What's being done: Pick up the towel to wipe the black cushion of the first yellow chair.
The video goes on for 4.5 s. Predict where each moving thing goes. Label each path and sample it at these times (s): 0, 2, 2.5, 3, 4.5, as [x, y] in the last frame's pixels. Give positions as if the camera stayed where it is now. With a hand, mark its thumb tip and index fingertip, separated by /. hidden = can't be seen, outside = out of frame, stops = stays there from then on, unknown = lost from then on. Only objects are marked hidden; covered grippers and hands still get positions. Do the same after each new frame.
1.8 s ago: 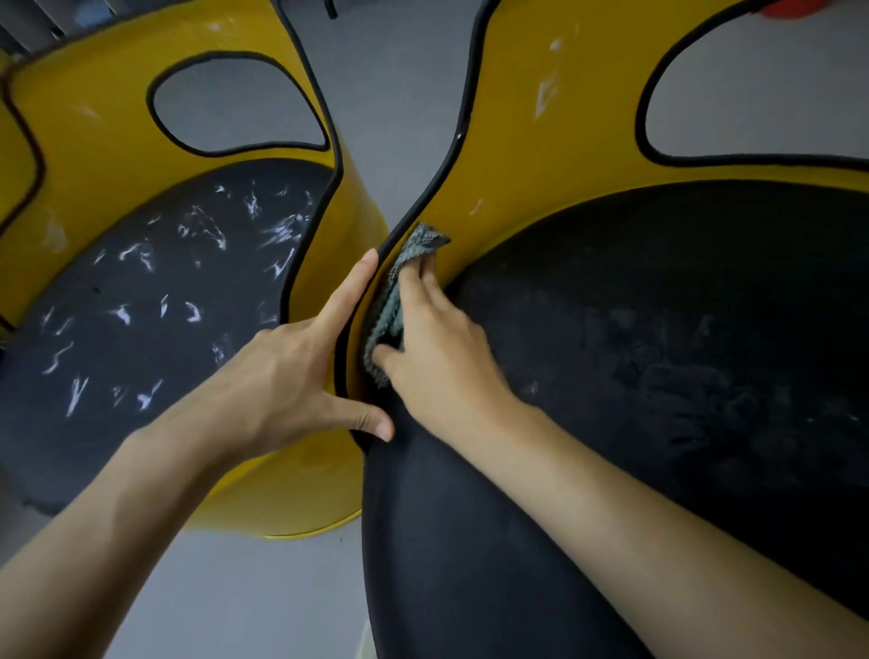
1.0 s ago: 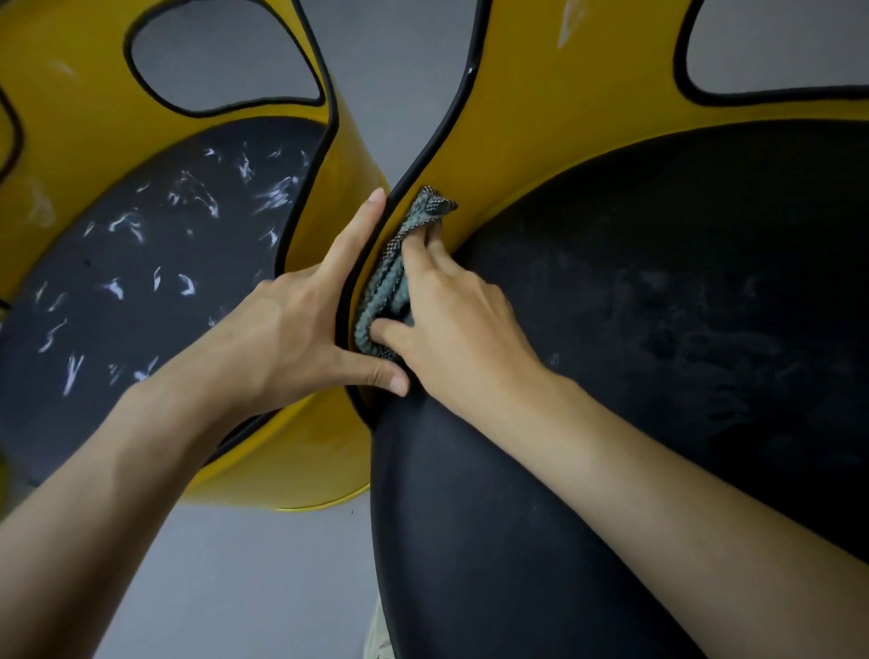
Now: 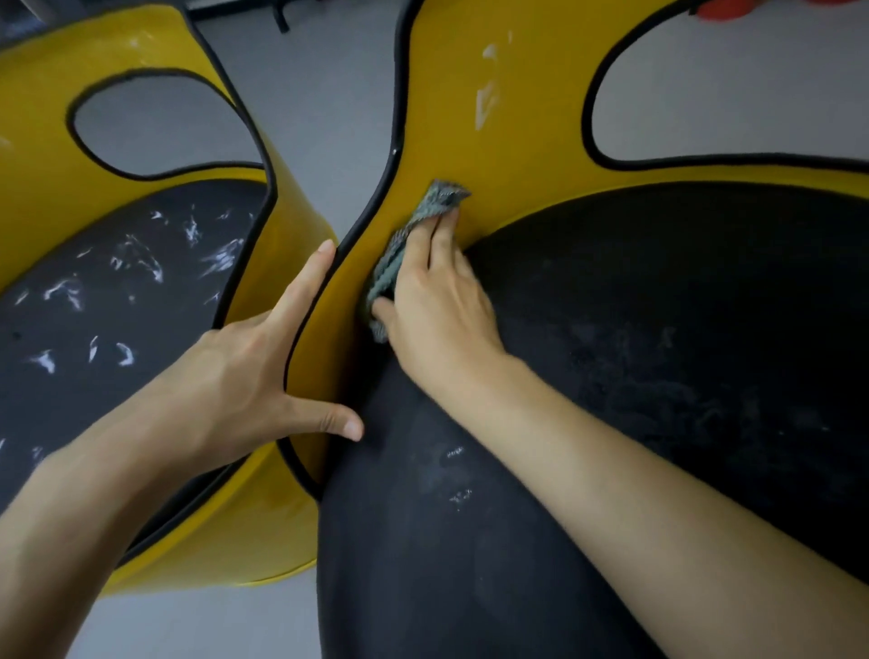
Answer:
gray-green cleaning towel: [405, 245] [390, 156] [389, 163] [388, 171] [348, 228]
left hand: [371, 427]/[328, 226] [349, 171]/[373, 172] [381, 228]/[378, 176] [386, 261]/[379, 176] [487, 68]/outside
right hand: [376, 301]/[437, 205] [368, 206]/[414, 116] unknown

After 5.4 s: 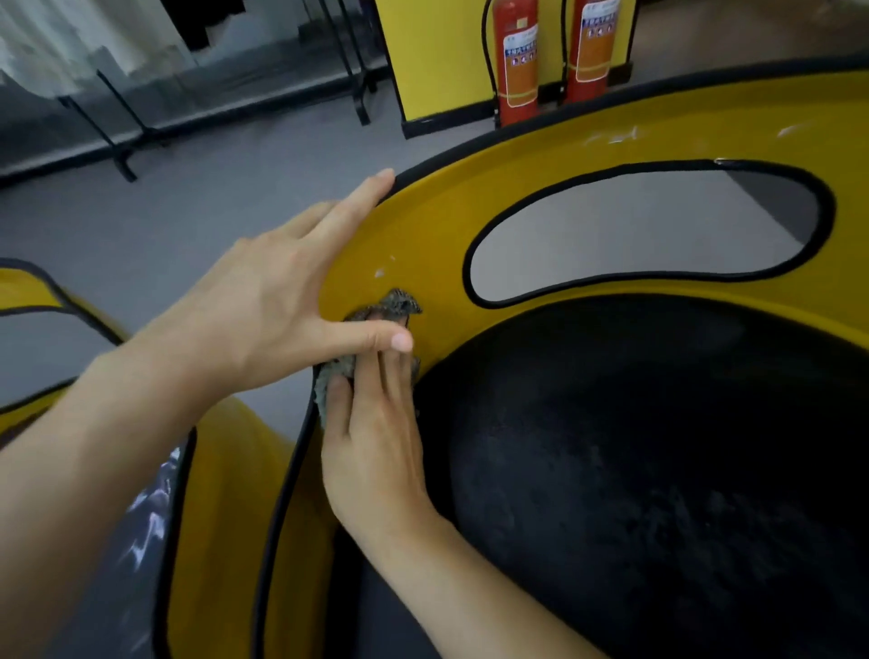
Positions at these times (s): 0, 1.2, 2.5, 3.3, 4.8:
gray-green cleaning towel: [360, 351] [379, 281] [510, 210] [540, 226] [744, 214]
left hand: [412, 333]/[388, 165] [366, 233]/[383, 167] [468, 251]/[439, 128] [600, 244]/[559, 71] [624, 227]/[595, 69]
right hand: [337, 372]/[371, 306] [371, 328]/[394, 251] [489, 255]/[543, 162] [519, 243]/[566, 150] [786, 248]/[758, 150]

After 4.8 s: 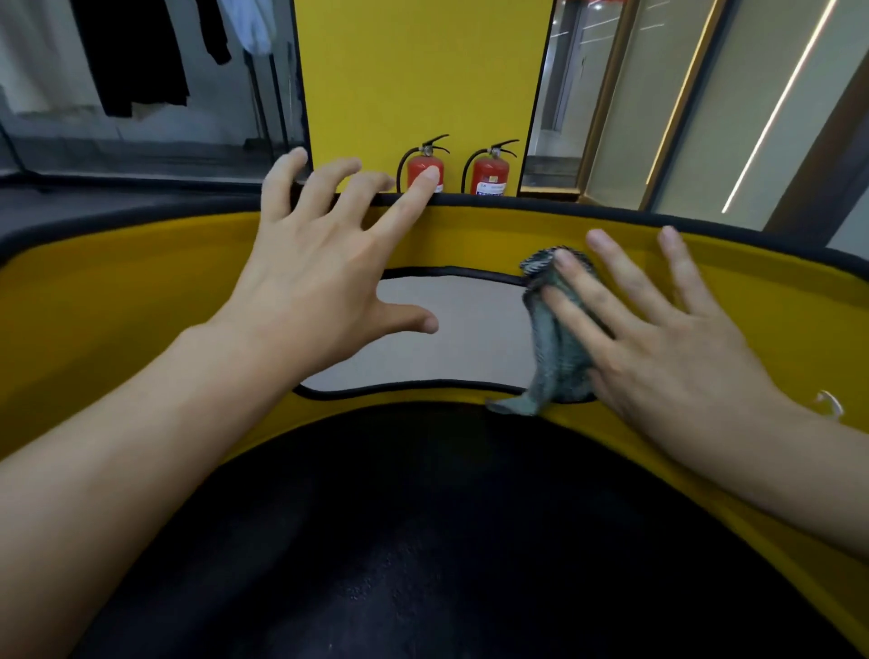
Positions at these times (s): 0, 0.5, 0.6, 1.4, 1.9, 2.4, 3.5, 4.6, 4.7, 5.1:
gray-green cleaning towel: [554, 333] [554, 355] [571, 360] [582, 340] [589, 321] [644, 343] [581, 330] [675, 375] [674, 383] [668, 452]
left hand: [439, 320]/[417, 169] [443, 316]/[417, 169] [445, 316]/[418, 171] [448, 304]/[494, 175] [449, 259]/[501, 190] [569, 233]/[639, 169] [509, 320]/[636, 191] [532, 307]/[651, 170] [534, 307]/[649, 171] [542, 304]/[652, 179]
right hand: [591, 371]/[559, 276] [593, 364]/[552, 285] [606, 376]/[571, 290] [446, 307]/[568, 265] [476, 305]/[582, 269] [537, 324]/[647, 326] [489, 340]/[585, 291] [656, 425]/[730, 334] [666, 442]/[722, 349] [662, 498]/[693, 421]

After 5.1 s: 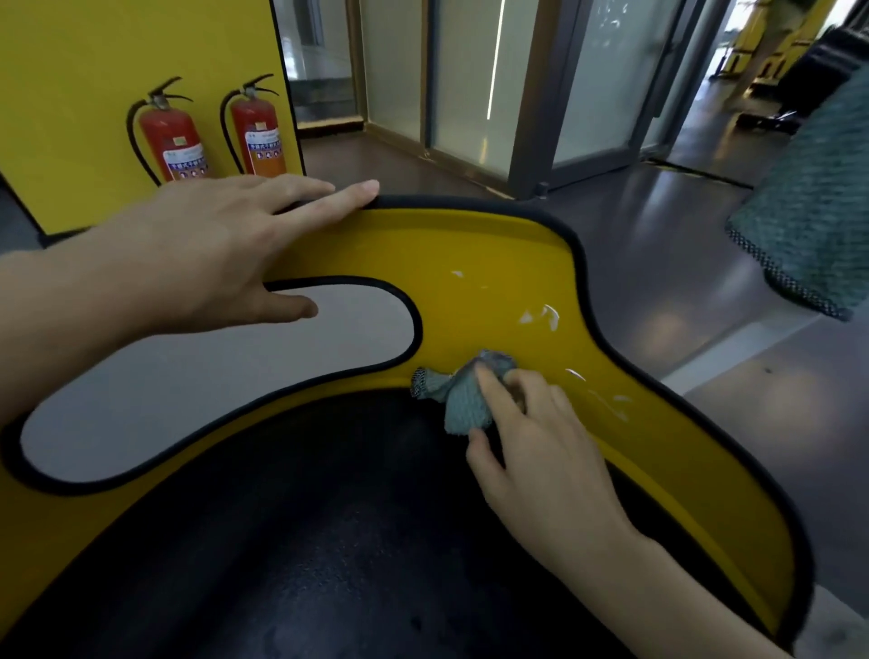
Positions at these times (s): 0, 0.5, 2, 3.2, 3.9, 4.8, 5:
gray-green cleaning towel: [466, 390] [454, 375] [451, 346] [480, 350] [513, 322] [532, 316] [514, 353]
left hand: [322, 311]/[375, 168] [327, 310]/[374, 165] [321, 310]/[366, 171] [420, 330]/[476, 178] [467, 298]/[498, 179] [480, 285]/[512, 179] [479, 276]/[519, 179]
right hand: [469, 428]/[476, 357] [463, 369]/[470, 388] [408, 398]/[452, 327] [420, 411]/[471, 333] [438, 373]/[512, 305] [454, 363]/[527, 293] [454, 399]/[513, 333]

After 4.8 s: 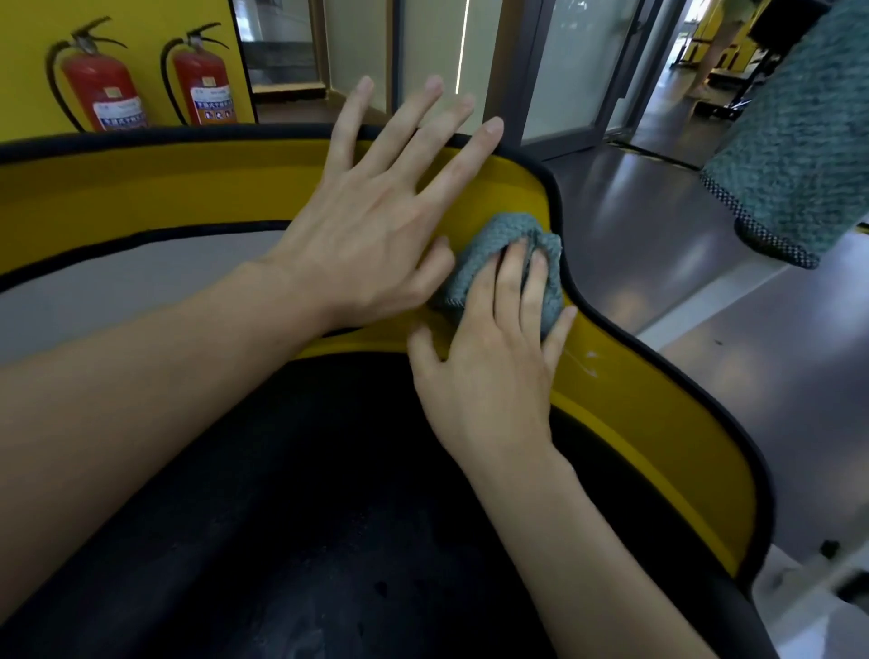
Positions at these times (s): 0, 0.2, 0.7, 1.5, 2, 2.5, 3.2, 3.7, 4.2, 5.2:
gray-green cleaning towel: [505, 268] [486, 310] [490, 284] [510, 345] [515, 318] [522, 369] [554, 360] [567, 382] [559, 397] [574, 413]
left hand: [450, 232]/[486, 110] [450, 223]/[493, 110] [464, 227]/[502, 129] [445, 238]/[500, 153] [462, 244]/[497, 158] [492, 262]/[515, 160] [528, 300]/[560, 191] [532, 301]/[563, 188] [520, 289]/[554, 182] [527, 300]/[555, 184]
right hand: [422, 319]/[500, 244] [423, 360]/[485, 290] [428, 357]/[477, 270] [433, 381]/[523, 324] [420, 370]/[514, 298] [440, 408]/[525, 350] [469, 403]/[555, 340] [485, 425]/[561, 361] [507, 434]/[549, 375] [497, 447]/[585, 389]

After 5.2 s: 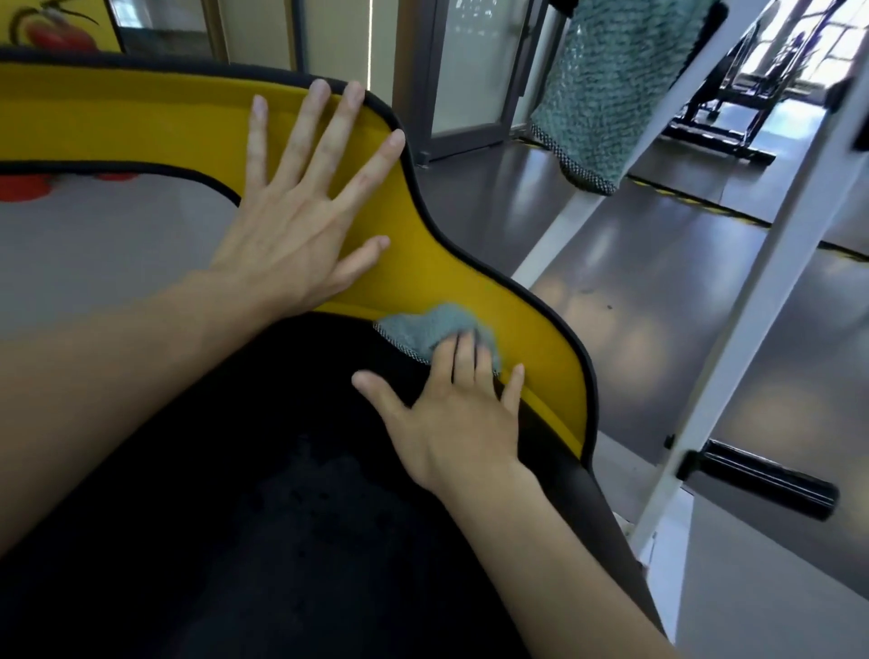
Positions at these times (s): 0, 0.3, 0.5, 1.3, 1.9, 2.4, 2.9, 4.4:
gray-green cleaning towel: [439, 336] [451, 315] [447, 326] [428, 301] [443, 336] [496, 340] [507, 377] [215, 175]
left hand: [388, 237]/[394, 123] [393, 239]/[401, 127] [389, 235]/[396, 125] [370, 218]/[388, 123] [359, 237]/[391, 139] [340, 254]/[368, 158] [346, 250]/[365, 160] [23, 230]/[55, 125]
right hand: [365, 367]/[454, 320] [367, 354]/[457, 303] [363, 341]/[450, 302] [349, 338]/[434, 277] [370, 372]/[454, 325] [424, 394]/[518, 324] [413, 416]/[498, 356] [171, 226]/[206, 142]

